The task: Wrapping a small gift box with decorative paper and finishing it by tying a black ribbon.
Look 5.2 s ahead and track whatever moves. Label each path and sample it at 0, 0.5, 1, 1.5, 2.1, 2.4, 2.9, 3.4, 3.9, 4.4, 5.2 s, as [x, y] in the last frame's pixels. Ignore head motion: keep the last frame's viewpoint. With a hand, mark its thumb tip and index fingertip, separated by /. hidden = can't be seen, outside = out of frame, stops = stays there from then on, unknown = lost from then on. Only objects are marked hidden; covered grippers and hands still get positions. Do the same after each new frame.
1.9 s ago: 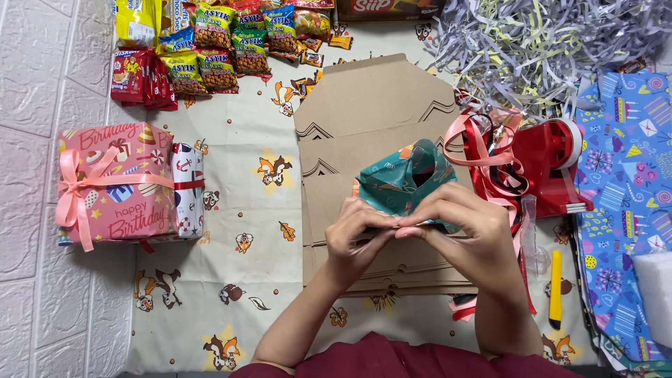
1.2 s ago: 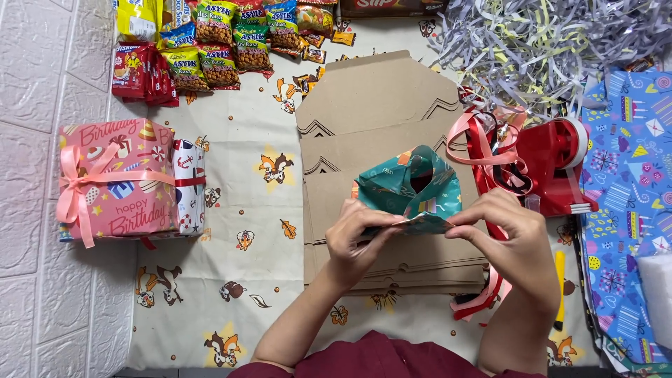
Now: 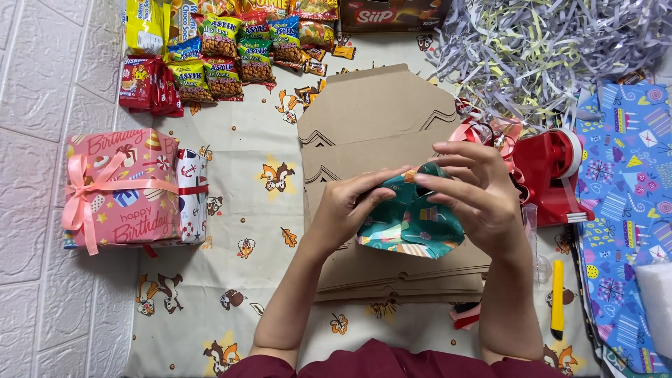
small gift box in teal wrapping paper: [410, 215] [410, 215] [411, 214] [414, 215] [412, 220] [413, 220] [410, 223] [409, 223] [409, 218] [398, 224] [409, 221]
left hand: [396, 191]/[406, 167] [391, 186]/[401, 175] [390, 184]/[399, 174] [412, 197]/[409, 173] [404, 195]/[410, 173] [405, 197]/[410, 176] [398, 204]/[400, 183] [374, 192]/[383, 183] [368, 198]/[373, 184] [363, 195]/[362, 183] [372, 198]/[371, 197]
right hand: [431, 193]/[423, 178] [439, 186]/[427, 196] [433, 177]/[430, 164] [430, 168]/[435, 162] [421, 177]/[422, 164] [411, 176]/[411, 170] [430, 186]/[425, 174] [421, 189]/[418, 178] [414, 213]/[426, 155] [382, 170]/[380, 185] [432, 196]/[421, 197]

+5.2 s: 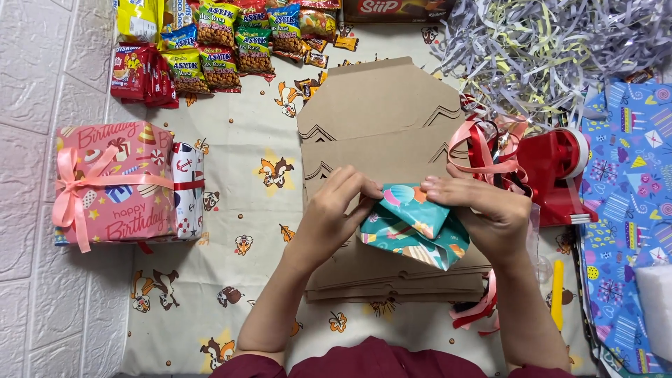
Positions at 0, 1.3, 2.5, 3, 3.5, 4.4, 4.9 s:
left hand: [375, 199]/[375, 198] [403, 206]/[416, 195] [411, 181]/[424, 169] [406, 181]/[419, 169] [410, 179]/[423, 168] [421, 188]/[428, 169] [414, 194]/[425, 185]
right hand: [438, 198]/[427, 199] [445, 200]/[444, 199] [438, 177]/[439, 163] [433, 183]/[430, 163] [438, 172]/[434, 172] [445, 196]/[445, 167] [430, 194]/[433, 183]

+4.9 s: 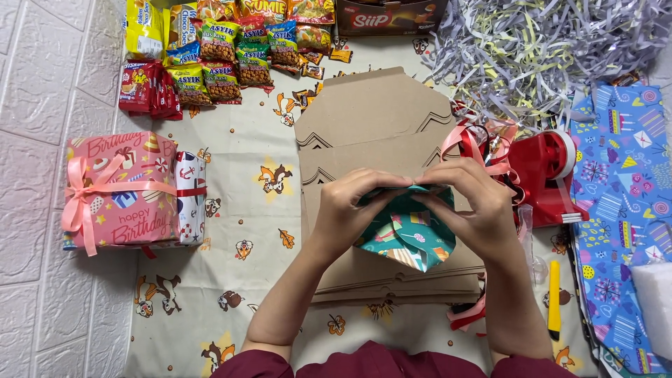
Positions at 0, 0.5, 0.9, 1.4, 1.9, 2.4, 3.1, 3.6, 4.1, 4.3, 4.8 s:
left hand: [401, 192]/[410, 182] [379, 258]/[394, 233] [399, 275]/[393, 224] [398, 255]/[389, 230] [400, 261]/[384, 239] [401, 258]/[383, 240] [398, 240]/[391, 224] [391, 241]/[394, 235] [392, 237]/[382, 209] [384, 227]/[366, 205] [384, 222]/[359, 216]
right hand: [417, 191]/[418, 180] [420, 227]/[415, 236] [453, 234]/[417, 238] [433, 205]/[438, 166] [448, 217]/[443, 194] [463, 203]/[448, 195] [416, 256]/[423, 229] [414, 238]/[418, 240] [418, 220]/[419, 222] [416, 215]/[417, 216] [441, 227]/[452, 233]

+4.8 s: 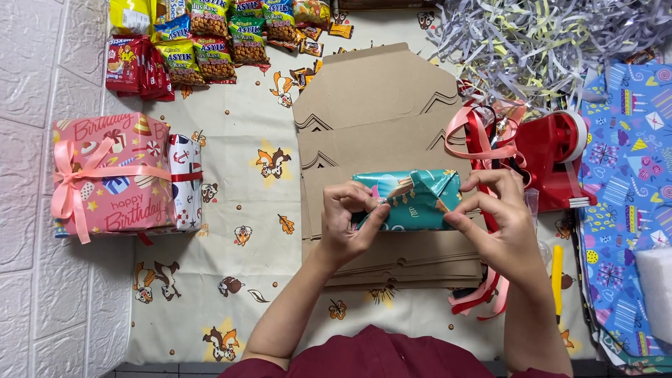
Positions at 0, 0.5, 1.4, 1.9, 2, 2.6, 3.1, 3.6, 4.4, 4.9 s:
small gift box in teal wrapping paper: [407, 201] [409, 200] [403, 198] [406, 199] [407, 198] [408, 201] [410, 203] [418, 195] [406, 191] [400, 188]
left hand: [389, 207]/[363, 201] [389, 203]/[368, 198] [384, 218]/[357, 218] [385, 220]/[406, 206] [386, 220]/[405, 205] [362, 187]/[381, 174] [399, 204]/[405, 170] [394, 204]/[403, 169] [385, 249]/[385, 207] [382, 214]/[398, 215]
right hand: [448, 213]/[459, 219] [422, 191]/[425, 164] [395, 164]/[395, 152] [399, 165]/[399, 162] [405, 167]/[403, 168] [410, 168]/[405, 169] [407, 171]/[408, 166] [481, 189]/[490, 155] [402, 239]/[432, 169] [414, 220]/[396, 199]

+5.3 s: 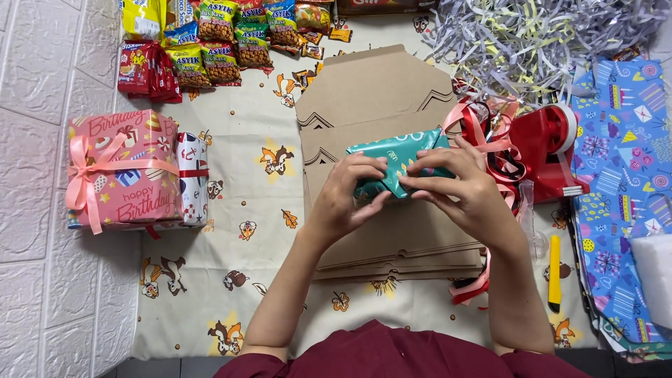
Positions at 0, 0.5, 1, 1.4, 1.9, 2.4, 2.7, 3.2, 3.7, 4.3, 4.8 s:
left hand: [390, 194]/[382, 176] [391, 194]/[384, 179] [403, 189]/[396, 178] [404, 186]/[398, 177] [395, 181]/[399, 181] [396, 188]/[400, 188] [391, 184]/[395, 184] [388, 190]/[394, 188] [392, 198]/[392, 196] [384, 191]/[403, 190] [386, 189]/[407, 192]
right hand: [412, 197]/[404, 185] [402, 183]/[402, 184] [408, 183]/[403, 182] [411, 178]/[406, 178] [415, 170]/[412, 172] [414, 180]/[412, 188] [414, 174]/[412, 179] [409, 184]/[404, 178] [408, 187]/[401, 187] [587, 161]/[595, 145] [576, 164]/[582, 173]

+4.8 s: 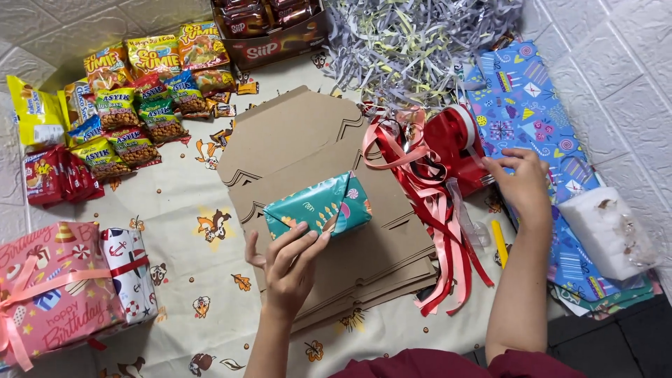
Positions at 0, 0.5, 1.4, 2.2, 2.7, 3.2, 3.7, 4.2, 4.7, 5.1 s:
piece of clear tape: hidden [489, 166] [506, 182] [328, 240] [316, 241] [328, 243] hidden hidden hidden hidden
piece of clear tape: hidden hidden hidden hidden hidden hidden [479, 162] [481, 160] [481, 168] [485, 175]
left hand: [307, 239]/[327, 237] [309, 234]/[326, 234] [310, 236]/[324, 235] [317, 243]/[296, 246] [322, 251]/[303, 255] [327, 253]/[323, 248] [310, 240]/[323, 235] stops
right hand: [483, 157]/[494, 161] [492, 172]/[502, 176] [519, 186]/[513, 183] [335, 241]/[354, 197] [323, 240]/[337, 206] [333, 244]/[358, 217] [486, 166]/[492, 170] [482, 159]/[495, 166] [487, 175]/[500, 183] [492, 179]/[492, 190]

